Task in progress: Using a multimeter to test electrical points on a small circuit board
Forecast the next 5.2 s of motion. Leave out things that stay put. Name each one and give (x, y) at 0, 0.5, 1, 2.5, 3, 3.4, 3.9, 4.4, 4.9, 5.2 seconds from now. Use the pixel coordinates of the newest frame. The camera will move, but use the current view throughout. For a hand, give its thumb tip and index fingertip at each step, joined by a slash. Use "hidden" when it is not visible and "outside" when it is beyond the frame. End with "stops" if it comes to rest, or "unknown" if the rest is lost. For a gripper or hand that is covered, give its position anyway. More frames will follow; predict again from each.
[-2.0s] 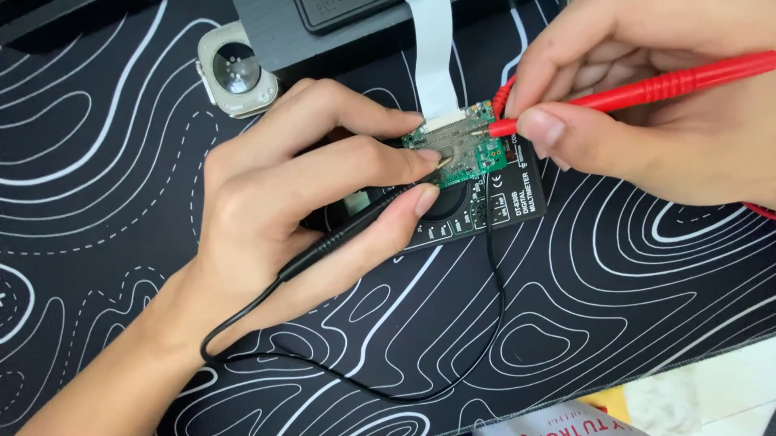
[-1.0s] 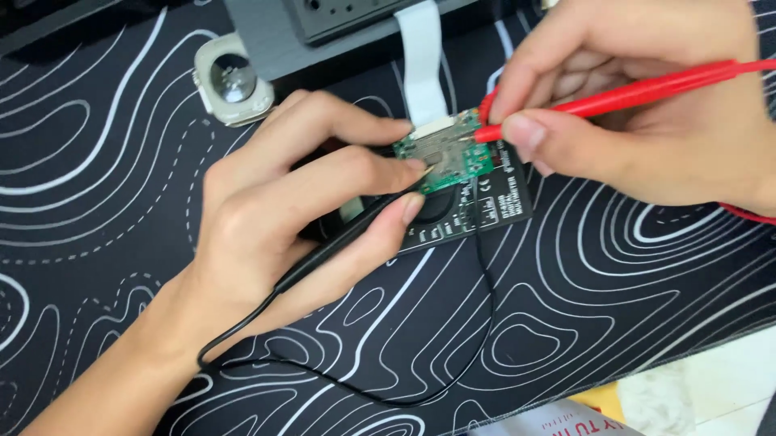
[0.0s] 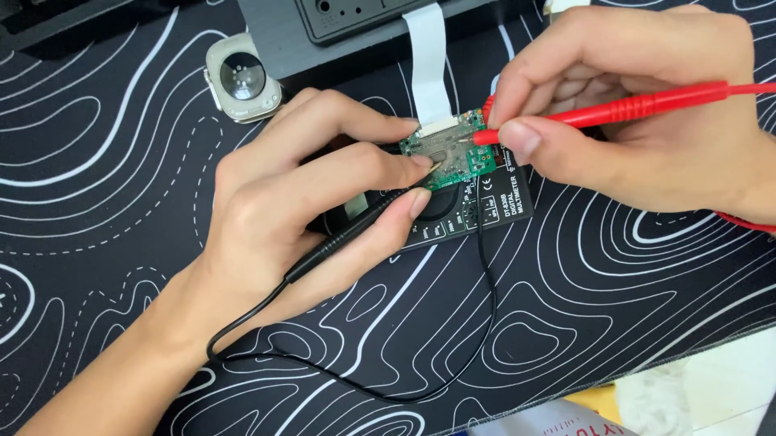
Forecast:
red multimeter probe: (600, 114) (600, 119) (555, 155) hidden (603, 90) (610, 78) stops
black multimeter probe: (354, 228) (356, 233) (356, 231) (359, 226) (356, 229) (358, 226) (357, 224) (344, 205) (342, 209) (340, 213)
left hand: (422, 191)/(418, 179) (420, 192)/(416, 179) (420, 193)/(420, 179) (424, 188)/(421, 173) (421, 189)/(418, 179) (426, 188)/(425, 171) (426, 188)/(423, 173) (423, 172)/(425, 164) (423, 171)/(426, 166) (419, 175)/(418, 174)
right hand: (494, 127)/(499, 108) (489, 131)/(498, 111) (453, 150)/(461, 152) unknown

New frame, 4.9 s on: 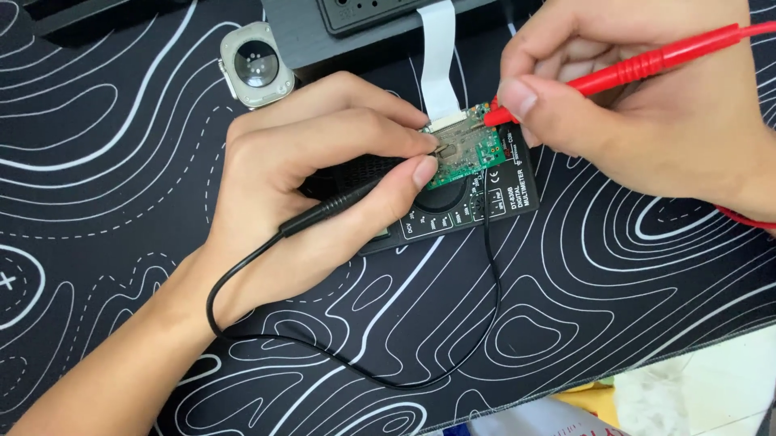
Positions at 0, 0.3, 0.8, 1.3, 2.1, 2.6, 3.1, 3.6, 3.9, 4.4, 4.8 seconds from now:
red multimeter probe: (611, 76) (609, 79) (607, 81) (613, 88) (608, 96) stops
black multimeter probe: (352, 197) (350, 201) (348, 202) (346, 201) (351, 194) (352, 205) (345, 186) (346, 183) (347, 180) (350, 185) (344, 181)
left hand: (431, 162)/(434, 157) (427, 165)/(426, 165) (419, 167)/(422, 156) (423, 172)/(426, 161) (425, 162)/(427, 155) (416, 192)/(430, 152) (422, 166)/(423, 152) (426, 154)/(428, 151) (427, 162)/(436, 150) (421, 167)/(428, 146) (416, 163)/(427, 143)
right hand: (497, 80)/(509, 96) (494, 81)/(513, 95) (495, 79)/(511, 94) (500, 84)/(514, 89) (497, 92)/(514, 92) stops

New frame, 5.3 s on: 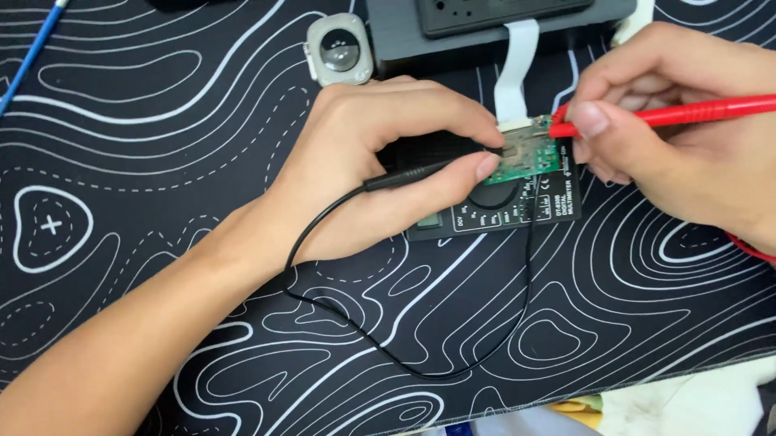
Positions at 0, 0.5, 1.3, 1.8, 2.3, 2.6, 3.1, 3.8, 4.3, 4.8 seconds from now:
red multimeter probe: (669, 116) (670, 118) (669, 119) (665, 120) (667, 119) (670, 152) (596, 228) (555, 249) (556, 247) (543, 247)
black multimeter probe: (428, 170) (400, 162) (415, 191) (414, 195) (414, 194) (416, 197) (413, 196) (418, 196) (428, 193) (424, 196)
left hand: (494, 161)/(504, 146) (482, 160)/(487, 143) (478, 177)/(488, 168) (479, 183)/(483, 177) (480, 182)/(486, 174) (481, 181)/(482, 176) (479, 180)/(479, 176) (482, 181)/(480, 175) (487, 166)/(484, 156) (484, 172)/(480, 162)
right hand: (570, 106)/(579, 108) (581, 109)/(585, 106) (571, 110)/(580, 108) (571, 110)/(581, 107) (573, 104)/(582, 106) (571, 146)/(577, 130) (533, 212)/(537, 199) (522, 221)/(511, 206) (513, 226)/(516, 209) (512, 230)/(508, 210)

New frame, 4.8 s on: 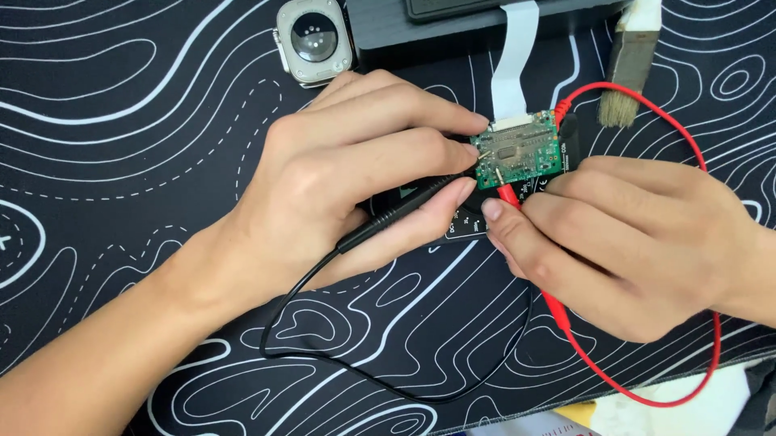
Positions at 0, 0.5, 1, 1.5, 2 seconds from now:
red multimeter probe: (535, 257) (534, 259) (545, 255) (566, 247) (562, 251)
right hand: (501, 240)/(497, 216) (498, 233)/(508, 216) (511, 235)/(506, 216) (527, 246)/(517, 211) (522, 237)/(514, 207)

